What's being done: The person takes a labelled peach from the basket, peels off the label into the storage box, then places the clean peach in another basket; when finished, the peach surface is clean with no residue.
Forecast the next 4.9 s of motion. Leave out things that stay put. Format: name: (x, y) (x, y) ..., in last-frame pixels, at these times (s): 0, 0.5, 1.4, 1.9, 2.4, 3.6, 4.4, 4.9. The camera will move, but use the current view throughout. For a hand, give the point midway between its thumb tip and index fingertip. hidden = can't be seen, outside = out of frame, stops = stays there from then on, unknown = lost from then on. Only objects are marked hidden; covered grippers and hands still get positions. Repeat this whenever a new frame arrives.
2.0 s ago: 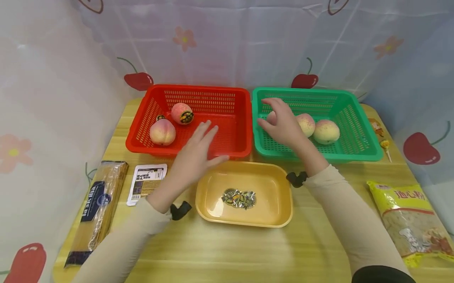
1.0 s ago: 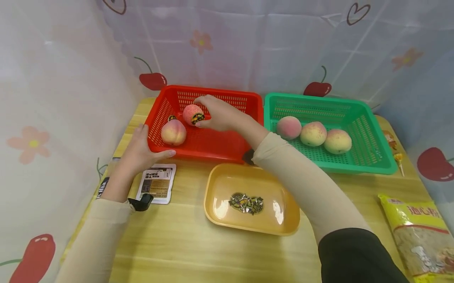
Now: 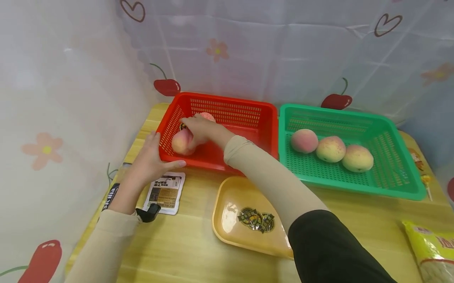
large pink and yellow peach: (184, 142) (182, 144) (183, 144) (183, 146) (185, 145) (186, 148) (190, 151) (190, 150)
right hand: (184, 137) (182, 138) (183, 146) (184, 149) (182, 147) (185, 151) (195, 152) (198, 154)

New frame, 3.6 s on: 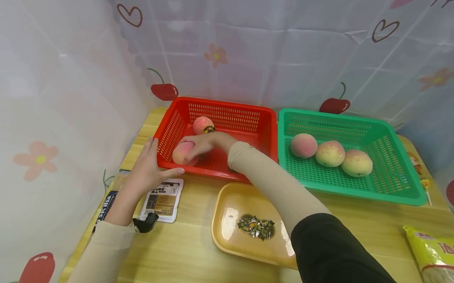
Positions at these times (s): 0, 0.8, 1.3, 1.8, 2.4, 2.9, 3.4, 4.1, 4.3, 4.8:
right hand: (183, 156) (193, 158) (197, 159) (198, 159) (195, 157) (189, 154) (186, 154) (180, 152) stops

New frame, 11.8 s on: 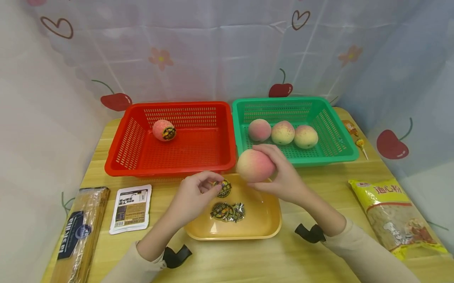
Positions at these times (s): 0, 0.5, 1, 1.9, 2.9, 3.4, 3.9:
large pink and yellow peach: (255, 166) (262, 166) (274, 160) (299, 147) (294, 150) stops
round black and gold label: (223, 188) (223, 210) stops
left hand: (225, 185) (227, 205) (231, 188) (248, 152) (232, 149) (155, 151) (135, 155)
right hand: (252, 167) (258, 167) (273, 160) (296, 144) (278, 136) (231, 131) (185, 123)

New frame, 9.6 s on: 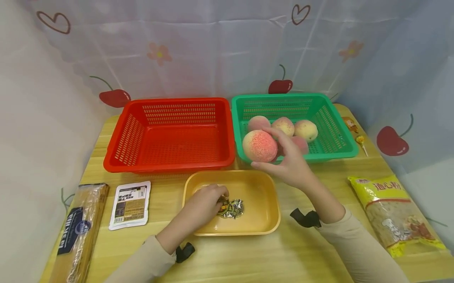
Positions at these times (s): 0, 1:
small reddish peach: (260, 147) (272, 138)
left hand: (226, 202) (244, 150)
right hand: (259, 147) (269, 139)

